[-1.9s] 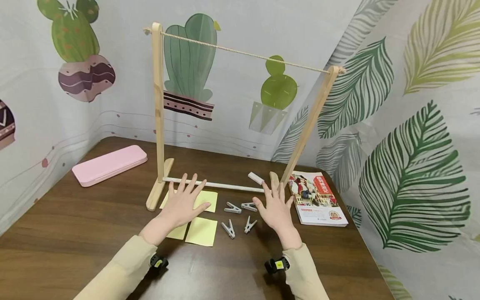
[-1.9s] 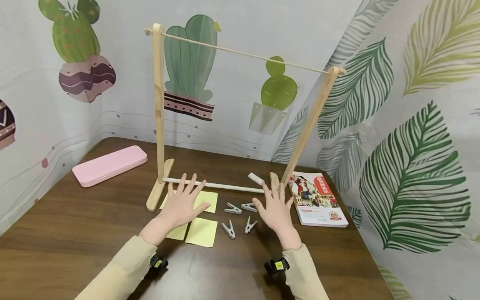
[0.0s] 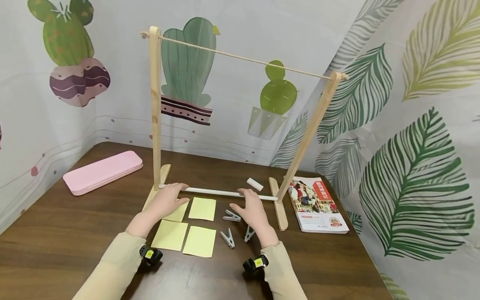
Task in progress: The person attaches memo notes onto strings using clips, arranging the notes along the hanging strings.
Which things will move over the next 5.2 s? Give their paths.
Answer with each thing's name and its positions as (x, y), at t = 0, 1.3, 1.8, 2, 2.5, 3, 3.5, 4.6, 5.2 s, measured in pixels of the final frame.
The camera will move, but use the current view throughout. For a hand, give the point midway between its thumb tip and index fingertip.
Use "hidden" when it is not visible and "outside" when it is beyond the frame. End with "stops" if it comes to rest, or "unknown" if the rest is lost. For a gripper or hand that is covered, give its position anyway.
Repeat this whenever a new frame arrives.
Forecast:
yellow memo note: (175, 209) (175, 209) (176, 208) (176, 207) (175, 207) (173, 207) (172, 205) (175, 198) (176, 188)
gray clothespin clip: (232, 217) (232, 217) (230, 214) (231, 213) (231, 210) (231, 209) (230, 208) (228, 202) (222, 179)
left hand: (188, 193) (175, 205) (176, 205) (176, 206) (177, 204) (175, 198) (174, 198) (175, 193) (175, 184)
right hand: (235, 198) (226, 216) (225, 216) (225, 214) (226, 211) (226, 210) (226, 209) (226, 205) (220, 180)

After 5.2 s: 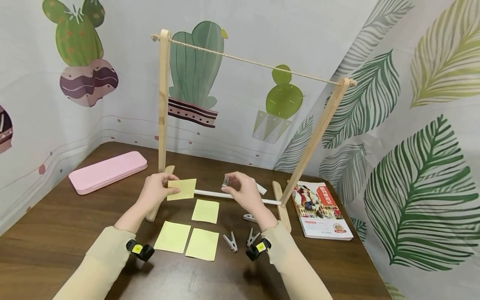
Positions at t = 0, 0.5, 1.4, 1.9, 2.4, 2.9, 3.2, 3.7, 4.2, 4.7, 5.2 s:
yellow memo note: (181, 189) (181, 177) (188, 128) (194, 104) (192, 81) (194, 76) (193, 76) (192, 75) (193, 76) (193, 73) (197, 72)
gray clothespin clip: (227, 182) (225, 156) (214, 90) (203, 49) (198, 30) (201, 36) (200, 41) (197, 48) (197, 49) (198, 47) (198, 45)
left hand: (179, 185) (180, 173) (183, 122) (190, 93) (184, 64) (185, 59) (185, 58) (185, 58) (186, 59) (185, 59) (178, 65)
right hand: (224, 182) (227, 152) (216, 84) (207, 40) (200, 17) (202, 22) (201, 29) (197, 36) (197, 37) (200, 31) (200, 28)

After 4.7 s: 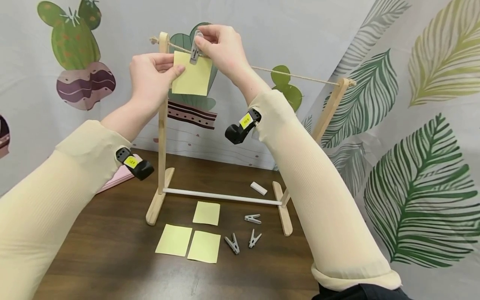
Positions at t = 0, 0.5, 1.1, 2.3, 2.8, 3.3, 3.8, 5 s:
left hand: (182, 60) (176, 67) (172, 80) (198, 164) (201, 180) (205, 191) (208, 200) (206, 209)
right hand: (197, 32) (197, 30) (204, 26) (238, 129) (251, 160) (257, 181) (259, 193) (258, 215)

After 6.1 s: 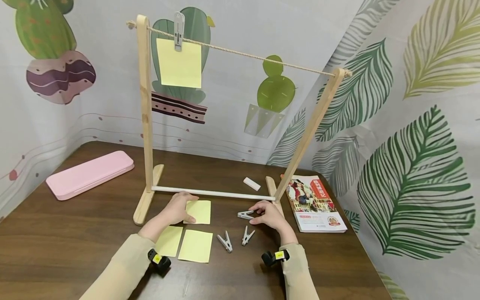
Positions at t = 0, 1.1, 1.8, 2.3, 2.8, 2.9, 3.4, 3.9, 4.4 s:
gray clothespin clip: (246, 215) (248, 209) (250, 206) (252, 206) (251, 206) (251, 206) (251, 207) (250, 205) (249, 203)
left hand: (198, 210) (198, 209) (197, 202) (196, 197) stops
right hand: (251, 217) (252, 209) (252, 203) stops

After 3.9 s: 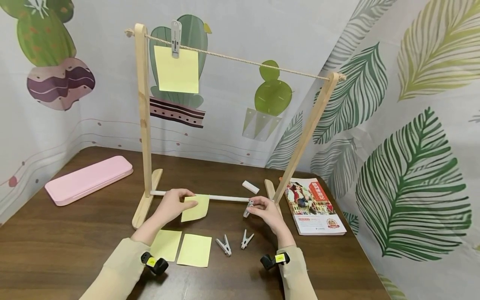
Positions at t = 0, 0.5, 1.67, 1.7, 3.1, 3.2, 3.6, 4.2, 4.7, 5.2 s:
yellow memo note: (195, 208) (197, 207) (197, 189) (197, 188) (217, 114) (219, 109) (221, 92) (218, 82) stops
gray clothespin clip: (248, 208) (248, 206) (242, 172) (242, 171) (240, 75) (241, 67) (234, 41) (228, 43) (224, 50) (222, 56)
left hand: (197, 201) (199, 200) (196, 184) (196, 182) (212, 104) (214, 99) (217, 81) (212, 67) stops
right hand: (250, 206) (249, 203) (244, 171) (244, 169) (243, 67) (243, 58) (235, 28) (231, 26) (225, 33) (222, 39)

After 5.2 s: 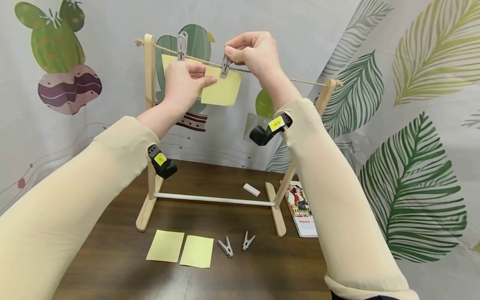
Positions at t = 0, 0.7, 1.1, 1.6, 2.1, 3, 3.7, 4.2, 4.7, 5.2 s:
left hand: (215, 73) (215, 75) (215, 81) (211, 96) (208, 100) (190, 156) (181, 190) (182, 208) (179, 222) (171, 235)
right hand: (226, 47) (224, 52) (224, 49) (225, 44) (232, 41) (243, 132) (238, 186) (232, 206) (228, 220) (226, 237)

